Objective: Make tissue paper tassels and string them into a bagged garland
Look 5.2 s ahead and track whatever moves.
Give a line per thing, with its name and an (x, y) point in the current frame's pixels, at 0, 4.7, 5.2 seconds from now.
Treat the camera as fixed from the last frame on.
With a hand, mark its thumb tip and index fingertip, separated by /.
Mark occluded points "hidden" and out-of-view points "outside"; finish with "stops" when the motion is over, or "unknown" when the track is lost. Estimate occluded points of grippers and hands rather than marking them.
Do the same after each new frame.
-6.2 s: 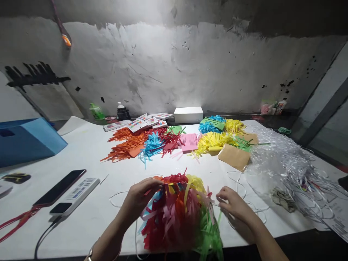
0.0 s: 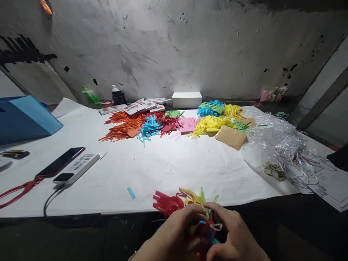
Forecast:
multicolored tissue tassel garland with white string: (190, 216) (180, 205) (182, 209)
left hand: (202, 236)/(206, 217) (182, 210)/(184, 199) (185, 215)/(190, 208)
right hand: (198, 248)/(199, 222) (200, 211)/(204, 216) (208, 200)/(207, 208)

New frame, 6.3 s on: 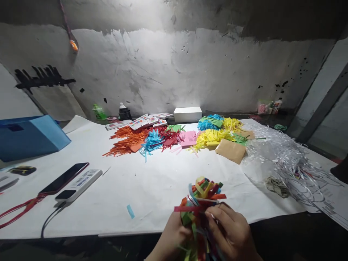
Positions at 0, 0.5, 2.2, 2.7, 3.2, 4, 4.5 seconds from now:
multicolored tissue tassel garland with white string: (200, 216) (197, 208) hidden hidden (162, 182) stops
white cardboard packaging box with hang tab: hidden hidden (327, 193) outside outside (262, 229) (274, 240)
left hand: (202, 226)/(209, 212) (203, 234)/(202, 235) unknown
right hand: (211, 215)/(204, 216) (204, 215)/(196, 211) (324, 205)/(324, 199) outside outside (285, 217)/(277, 218) outside

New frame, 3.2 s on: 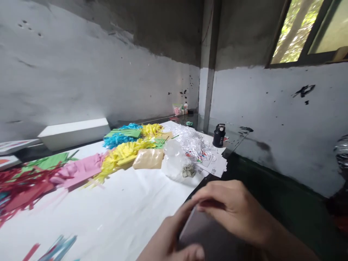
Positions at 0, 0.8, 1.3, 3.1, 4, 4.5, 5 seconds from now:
white cardboard packaging box with hang tab: (204, 236) (163, 237) (175, 235) (138, 237) (141, 255) (154, 249) outside
right hand: (204, 200)/(197, 199) (179, 207)/(173, 214) (219, 222)/(215, 213) outside/(127, 252) (196, 213)/(195, 215) unknown

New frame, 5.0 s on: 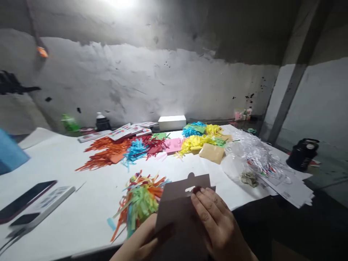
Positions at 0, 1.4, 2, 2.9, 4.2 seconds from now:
white cardboard packaging box with hang tab: (182, 221) (206, 221) (185, 226) (188, 225) (194, 219)
left hand: (172, 227)/(179, 220) (180, 234)/(185, 225) (165, 217)/(167, 211) (171, 225)/(159, 217) (165, 226)/(174, 223)

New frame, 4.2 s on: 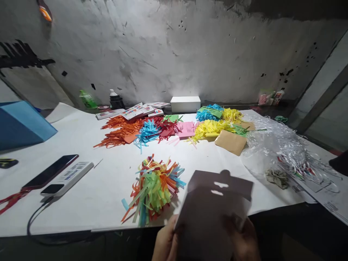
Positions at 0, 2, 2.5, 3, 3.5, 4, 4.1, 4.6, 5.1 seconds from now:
white cardboard packaging box with hang tab: (212, 219) (196, 225) (193, 228) (197, 232) (196, 237) (192, 238) (193, 239) (193, 242) (192, 239)
left hand: (179, 225)/(188, 217) (169, 217)/(166, 222) (165, 224)/(168, 233) (171, 215)/(178, 213) (174, 225)/(183, 216) (179, 227)/(192, 219) (182, 221)/(194, 214) (185, 210)/(191, 195) (188, 205)/(194, 194)

